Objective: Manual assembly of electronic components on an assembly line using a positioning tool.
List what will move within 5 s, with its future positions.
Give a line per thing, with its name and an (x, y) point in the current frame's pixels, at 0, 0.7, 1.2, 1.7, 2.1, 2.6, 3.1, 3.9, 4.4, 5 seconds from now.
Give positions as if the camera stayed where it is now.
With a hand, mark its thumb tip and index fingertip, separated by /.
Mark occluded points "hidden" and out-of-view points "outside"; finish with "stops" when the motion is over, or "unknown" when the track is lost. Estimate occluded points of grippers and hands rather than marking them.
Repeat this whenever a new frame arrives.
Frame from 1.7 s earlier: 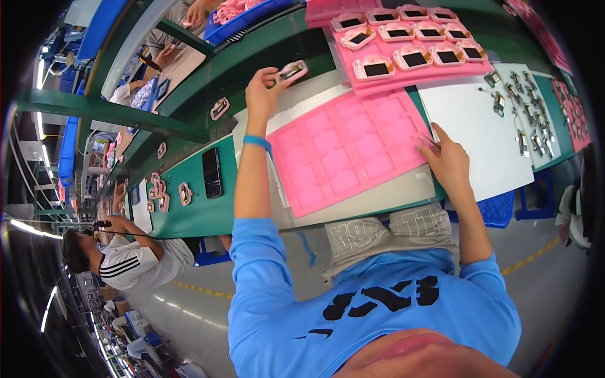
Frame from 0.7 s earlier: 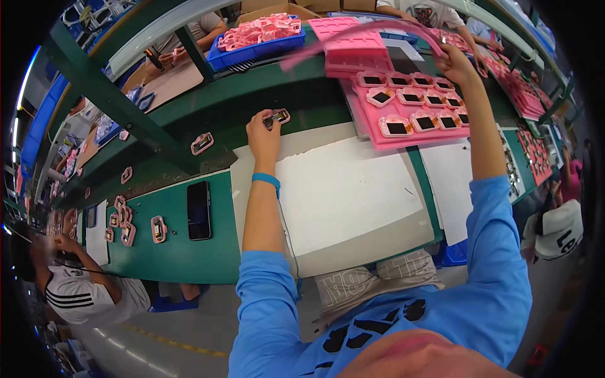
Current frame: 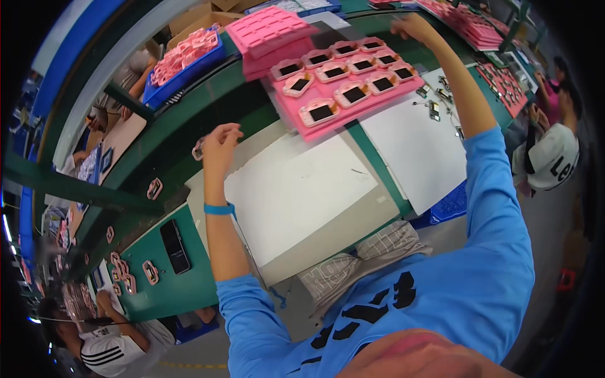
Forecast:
pink tray of screen casings: (344, 81) (349, 81) (319, 199) (313, 197) stops
metal tweezers: hidden (398, 47) (372, 144) (436, 104) (440, 121) (427, 153) (409, 190) (393, 210) (389, 207) (389, 210)
green circuit board with battery: (434, 111) (434, 111) (434, 111) (433, 111) (431, 142) (372, 263) (372, 207) (371, 185) (372, 186) (374, 205)
pink casing with screen: (404, 73) (406, 77) (378, 199) (374, 195) (374, 195) (374, 195) (374, 195) (374, 195) (374, 195) (377, 199)
pink casing with screen: (382, 84) (380, 91) (352, 226) (352, 219) (352, 219) (352, 219) hidden hidden hidden hidden
pink casing with screen: (354, 94) (350, 99) (310, 246) (309, 237) stops
left hand: (233, 132)/(235, 127) (270, 106)/(277, 110) (230, 252)/(236, 252) (235, 259)/(236, 254) (393, 263)/(398, 247) (372, 257)/(372, 258) (376, 205)/(372, 206) (375, 194)/(362, 181) (374, 194)/(362, 182) (374, 208)/(371, 201)
right hand: (385, 26)/(388, 33) (393, 50)/(399, 58) (374, 154)/(378, 165) (433, 105)/(437, 105) (433, 130)/(436, 137) (389, 249)/(383, 253) (413, 198)/(404, 206) (394, 209)/(393, 223) (393, 211)/(392, 224) (393, 219)/(389, 225)

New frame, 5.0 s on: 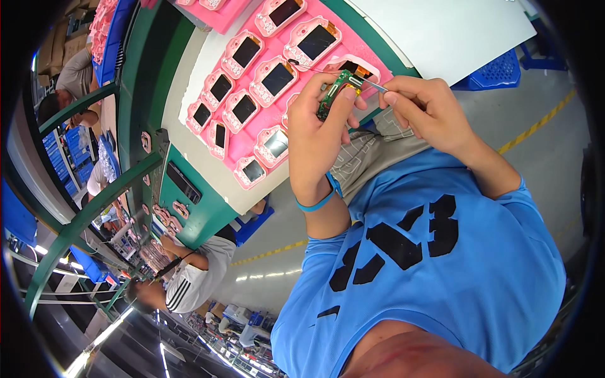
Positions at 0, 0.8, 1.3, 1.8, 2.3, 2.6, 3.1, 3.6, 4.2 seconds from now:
metal tweezers: (380, 88) (380, 88) (385, 88) (384, 73) (379, 66) (377, 63) (373, 56) (371, 46) (402, 10)
green circuit board with battery: (338, 93) (341, 90) (346, 86) (353, 69) (349, 84) (366, 58) (351, 70) (353, 65) (189, 58)
pink casing with screen: (357, 73) (359, 73) (361, 71) (364, 71) (363, 70) (363, 69) (359, 60) (363, 58) (190, 61)
left hand: (350, 91)/(346, 78) (354, 89)/(351, 75) (361, 86)/(356, 74) (355, 63)/(357, 66) (303, 36)/(331, 28) (297, 53)/(333, 40) (353, 85)/(329, 41) (364, 78)/(334, 34) (202, 84)/(176, 65)
right hand: (389, 103)/(385, 111) (393, 104)/(387, 108) (399, 106)/(392, 109) (404, 92)/(395, 102) (373, 79)/(351, 62) (379, 67)/(353, 44) (384, 60)/(363, 43) (383, 56)/(363, 38) (406, 22)/(401, 10)

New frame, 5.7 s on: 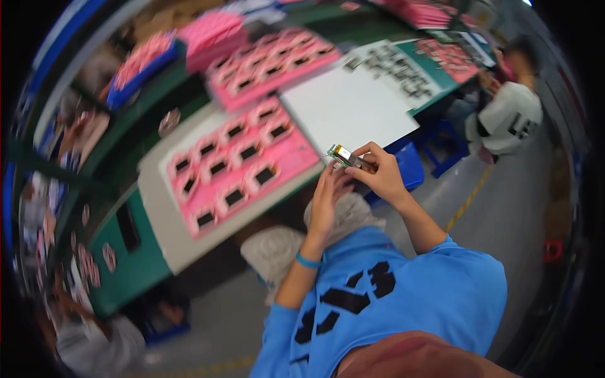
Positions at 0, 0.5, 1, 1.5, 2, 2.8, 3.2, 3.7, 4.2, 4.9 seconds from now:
metal tweezers: hidden hidden (319, 181) (305, 171) (297, 179) (288, 182) stops
green circuit board with battery: (346, 157) (273, 218) (291, 258) (262, 171) (261, 169) (258, 168) (251, 173) (263, 179) stops
pink casing with screen: (264, 175) (264, 175) (264, 175) (264, 175) (264, 175) (264, 175) (264, 175) (275, 175) stops
left hand: (333, 178)/(340, 163) (260, 215)/(272, 204) (291, 255)/(301, 259) (275, 173)/(263, 173) (275, 171)/(262, 166) (273, 170)/(261, 163) (269, 177)/(260, 168) (277, 186)/(272, 177) stops
right hand: (356, 167)/(361, 153) (318, 213)/(305, 196) (320, 185)/(311, 191) (311, 175)/(304, 181) (301, 181)/(297, 189) (291, 187)/(292, 194) (293, 186)/(293, 191) (295, 185)/(297, 188) (296, 184)/(298, 186) (299, 183)/(302, 185)

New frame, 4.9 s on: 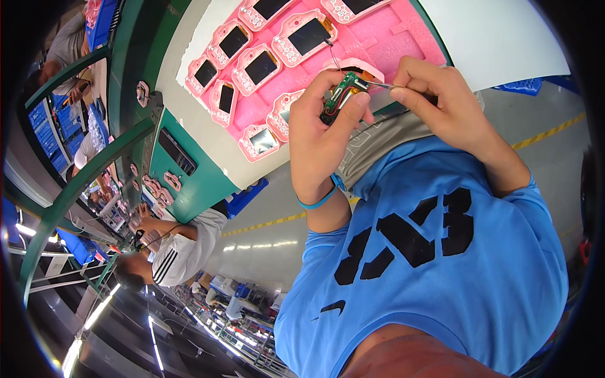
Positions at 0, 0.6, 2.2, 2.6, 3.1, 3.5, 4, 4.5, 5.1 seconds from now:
metal tweezers: (385, 86) (385, 89) (395, 68) (424, 47) (401, 68) (401, 46) (423, 42) hidden outside
green circuit board with battery: (344, 95) (340, 94) (371, 68) (400, 51) (389, 67) (389, 65) (191, 6) (174, 12) (174, 12)
pink casing with screen: (359, 72) (359, 71) (364, 46) (387, 68) (393, 64) (390, 62) (191, 7) (174, 12) (174, 12)
left hand: (364, 96)/(360, 85) (363, 94)/(358, 86) (315, 49)/(364, 43) (373, 85)/(347, 42) (387, 98)/(354, 53) (382, 96)/(346, 55) (182, 31)/(169, 19) (167, 21)/(151, 11) (426, 136)/(451, 115)
right hand: (399, 94)/(405, 99) (400, 98)/(408, 104) (396, 80)/(364, 61) (417, 70)/(391, 47) (407, 74)/(387, 55) (405, 63)/(389, 35) (426, 53)/(405, 22) unknown

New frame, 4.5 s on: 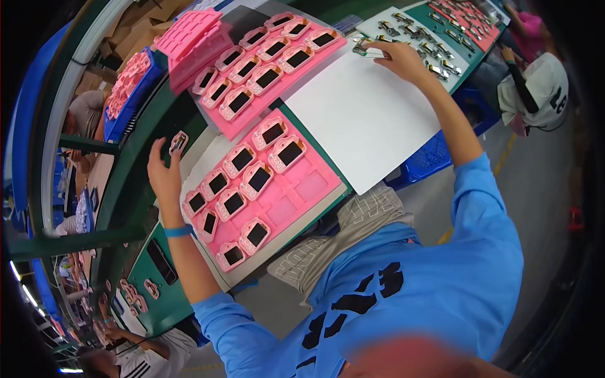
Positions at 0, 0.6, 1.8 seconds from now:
metal tweezers: (376, 54) (365, 117) (317, 185)
green circuit board with battery: (362, 46) (349, 126) (294, 253)
pink casing with screen: (255, 234) (255, 234) (293, 206)
left hand: (178, 155)/(169, 141) (337, 230)/(357, 214) (307, 249)/(313, 248)
right hand: (379, 59)/(373, 51) (365, 125)/(345, 119) (316, 208)/(290, 178)

